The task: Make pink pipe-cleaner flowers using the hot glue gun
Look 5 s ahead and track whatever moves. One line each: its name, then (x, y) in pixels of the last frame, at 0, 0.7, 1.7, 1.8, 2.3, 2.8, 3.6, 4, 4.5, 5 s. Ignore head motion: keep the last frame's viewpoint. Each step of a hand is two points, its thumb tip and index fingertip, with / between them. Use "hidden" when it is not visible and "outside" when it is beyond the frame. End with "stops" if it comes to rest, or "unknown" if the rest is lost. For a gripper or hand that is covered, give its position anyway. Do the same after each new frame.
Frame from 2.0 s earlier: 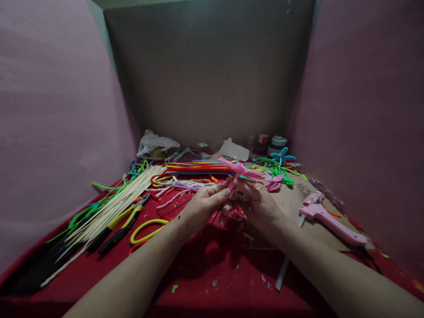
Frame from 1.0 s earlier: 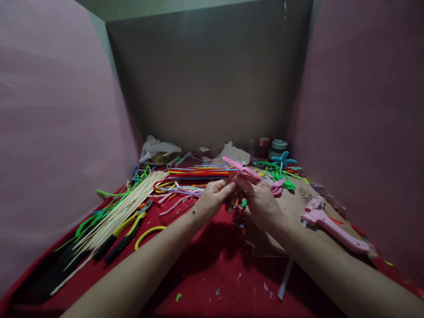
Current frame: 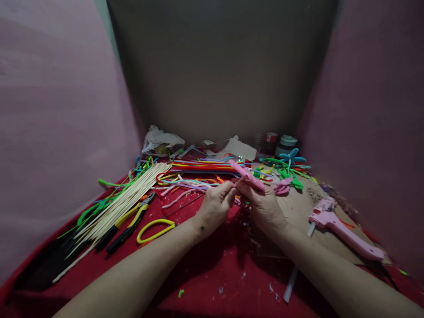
left hand: (238, 190)/(232, 202) (239, 187)/(239, 196) (244, 190)/(240, 199) (244, 191)/(239, 201) (244, 188)/(237, 199) (238, 187)/(239, 196) (239, 191)/(233, 202) (242, 185)/(237, 198) (239, 187)/(237, 196) (246, 190)/(237, 203)

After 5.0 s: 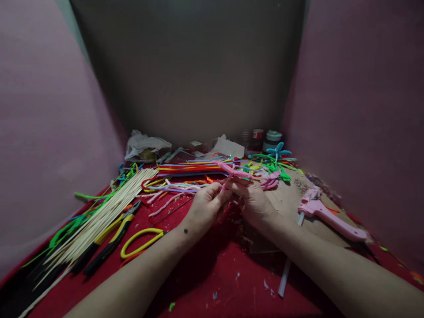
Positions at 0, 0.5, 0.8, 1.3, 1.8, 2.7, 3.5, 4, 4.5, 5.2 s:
left hand: (233, 188)/(226, 202) (229, 186)/(225, 198) (231, 186)/(226, 194) (226, 187)/(228, 196) (231, 191)/(224, 204) (229, 186)/(225, 198) (226, 188)/(227, 200) (226, 194)/(224, 202) (227, 184)/(220, 197) (224, 185)/(227, 198)

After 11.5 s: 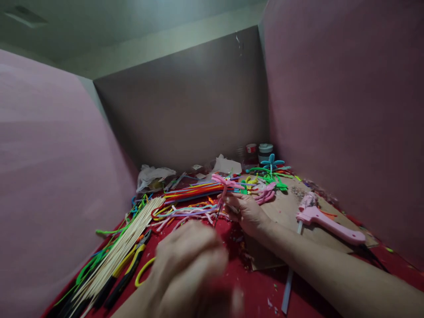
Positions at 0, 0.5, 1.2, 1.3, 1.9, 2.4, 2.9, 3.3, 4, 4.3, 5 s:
pink pipe-cleaner flower with stem: (227, 184) (226, 189) (224, 191) (224, 191) (225, 189) (224, 192) (222, 197) (219, 197) stops
left hand: (214, 259)/(213, 241) (221, 211)/(219, 209) (219, 207)/(221, 213) (221, 207)/(223, 212) (220, 206)/(225, 207) (220, 207)/(221, 213) (219, 211)/(222, 211) (208, 207)/(213, 222) (211, 211)/(211, 223) (211, 212)/(210, 223) (204, 206)/(213, 216)
right hand: (225, 199)/(222, 199) (222, 203)/(221, 205) (220, 205)/(218, 208) (220, 205)/(218, 208) (220, 205)/(216, 204) (217, 206)/(220, 210) (217, 207)/(215, 207) (217, 207)/(215, 204) (213, 210)/(211, 217) (214, 211)/(208, 209) (215, 208)/(210, 211)

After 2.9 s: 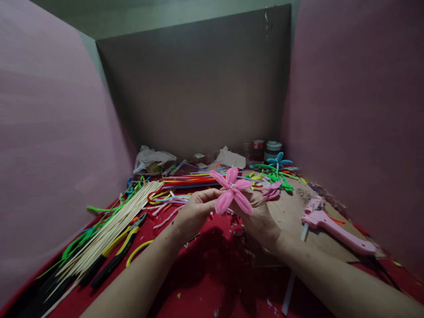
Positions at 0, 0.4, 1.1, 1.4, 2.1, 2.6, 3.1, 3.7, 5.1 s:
pink pipe-cleaner flower with stem: (231, 188) (230, 187) (226, 188) (226, 188) (227, 187) (237, 177) (236, 182) (234, 181) (232, 180)
left hand: (225, 202)/(227, 202) (219, 196)/(220, 213) (221, 201)/(218, 214) (220, 201)/(217, 214) (213, 194)/(220, 206) (229, 199)/(228, 194) (225, 204)/(223, 203) (223, 202)/(227, 206) (226, 201)/(227, 211)
right hand: (226, 197)/(223, 197) (226, 197)/(223, 194) (222, 199)/(218, 207) (223, 201)/(215, 198) (224, 198)/(217, 201) (232, 190)/(229, 190) (228, 195)/(224, 194) (226, 194)/(223, 194) (227, 194)/(222, 197)

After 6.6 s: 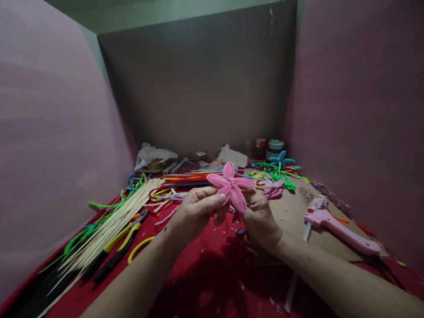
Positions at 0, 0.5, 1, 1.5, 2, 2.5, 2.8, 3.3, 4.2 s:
pink pipe-cleaner flower with stem: (231, 184) (232, 182) (224, 188) (229, 183) (237, 177) (238, 174) (236, 178) (237, 179) (238, 174)
left hand: (226, 195)/(221, 214) (237, 202)/(229, 217) (241, 200)/(235, 208) (238, 204)/(231, 213) (225, 193)/(223, 191) (231, 203)/(231, 195) (227, 204)/(229, 206) (225, 203)/(232, 205) (231, 196)/(233, 203)

